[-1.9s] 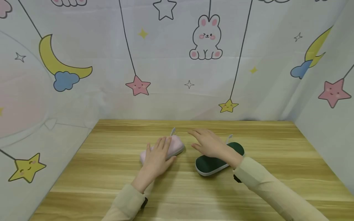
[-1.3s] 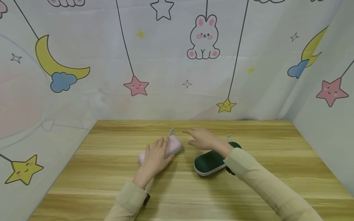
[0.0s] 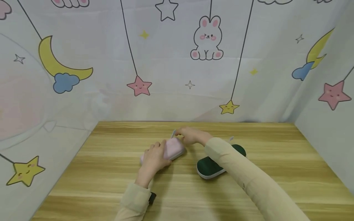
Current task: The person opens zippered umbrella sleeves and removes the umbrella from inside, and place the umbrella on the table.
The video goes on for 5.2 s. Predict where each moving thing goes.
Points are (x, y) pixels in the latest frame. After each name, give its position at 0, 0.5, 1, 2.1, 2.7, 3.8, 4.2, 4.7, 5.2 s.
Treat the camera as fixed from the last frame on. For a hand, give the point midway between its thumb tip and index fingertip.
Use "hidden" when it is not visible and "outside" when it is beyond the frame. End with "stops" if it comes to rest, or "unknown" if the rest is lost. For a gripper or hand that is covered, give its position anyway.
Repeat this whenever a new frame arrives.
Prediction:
right hand: (176, 137) (174, 138) (171, 139) (173, 140) (173, 139) (175, 138) (177, 139) (179, 140) (181, 141)

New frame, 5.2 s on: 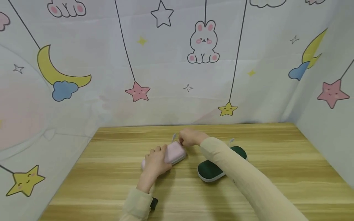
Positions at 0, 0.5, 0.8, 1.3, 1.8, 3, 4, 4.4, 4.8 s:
right hand: (181, 143) (181, 145) (182, 145) (183, 147) (183, 146) (184, 149) stops

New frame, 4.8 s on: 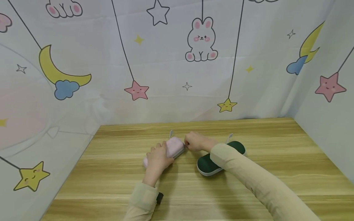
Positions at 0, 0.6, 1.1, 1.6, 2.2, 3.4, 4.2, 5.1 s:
pink zippered umbrella case: (164, 153) (165, 154) (165, 154) (166, 155) (168, 156) (167, 160) stops
left hand: (166, 150) (167, 151) (167, 151) (167, 151) (167, 151) (161, 167) stops

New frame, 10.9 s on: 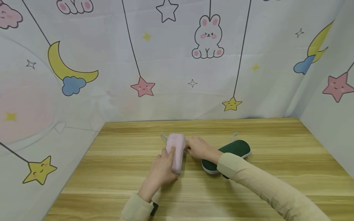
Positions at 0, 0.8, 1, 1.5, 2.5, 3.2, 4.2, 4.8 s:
right hand: (185, 151) (184, 151) (184, 152) (184, 153) (184, 154) (185, 155) (185, 157) (185, 159)

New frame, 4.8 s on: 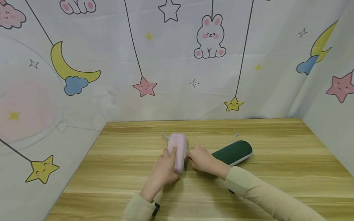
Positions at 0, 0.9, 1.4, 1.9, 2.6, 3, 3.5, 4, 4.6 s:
right hand: (186, 159) (187, 162) (186, 163) (185, 165) (185, 166) (186, 166) (186, 167) (185, 170) (187, 171)

